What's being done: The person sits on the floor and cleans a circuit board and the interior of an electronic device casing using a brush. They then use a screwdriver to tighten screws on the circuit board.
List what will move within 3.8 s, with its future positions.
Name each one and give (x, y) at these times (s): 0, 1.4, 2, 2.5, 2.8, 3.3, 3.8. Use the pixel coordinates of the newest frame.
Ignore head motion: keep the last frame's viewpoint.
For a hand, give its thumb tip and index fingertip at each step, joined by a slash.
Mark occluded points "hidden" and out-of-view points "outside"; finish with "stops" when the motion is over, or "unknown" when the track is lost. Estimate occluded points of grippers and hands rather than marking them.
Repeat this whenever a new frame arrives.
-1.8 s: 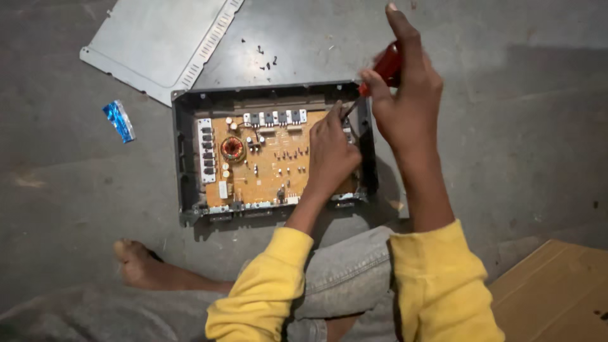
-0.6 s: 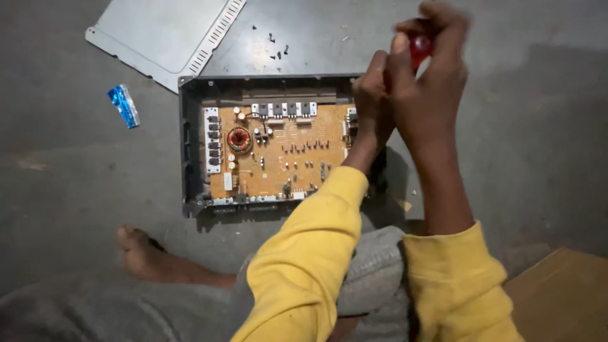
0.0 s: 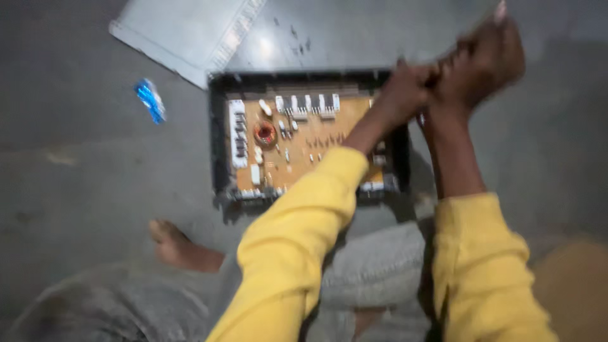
red-handled screwdriver: hidden (512, 248) (497, 213) (471, 198) (452, 188) (437, 184) (433, 190)
left hand: (442, 90)/(446, 76) (392, 170)/(397, 182) (401, 166)/(407, 174) (412, 195)/(415, 177) (412, 209)/(411, 173) stops
right hand: (503, 27)/(474, 53) outside/(568, 260) outside/(553, 237) (548, 183)/(526, 214) (507, 170)/(503, 190) (477, 167)/(480, 189) (464, 165)/(471, 189)

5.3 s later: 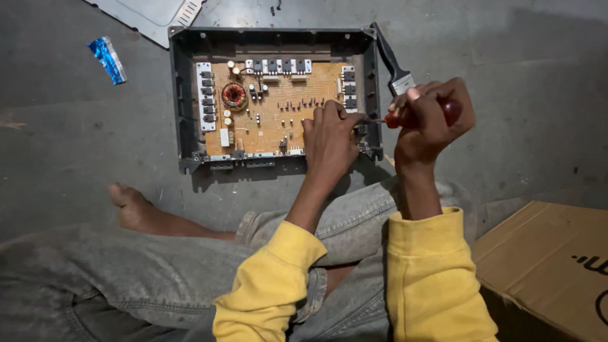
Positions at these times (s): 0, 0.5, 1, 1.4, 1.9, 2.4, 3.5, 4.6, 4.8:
red-handled screwdriver: (399, 120) (387, 106) (386, 103) (386, 104) (401, 100) (392, 104) (395, 105) (386, 115) (390, 119)
right hand: (419, 88)/(427, 105) (395, 77)/(413, 72) (393, 84)/(427, 60) (396, 93)/(422, 60) (406, 92)/(438, 59) (395, 95)/(424, 70) (399, 93)/(432, 68) (395, 104)/(432, 80) (394, 114)/(427, 73)

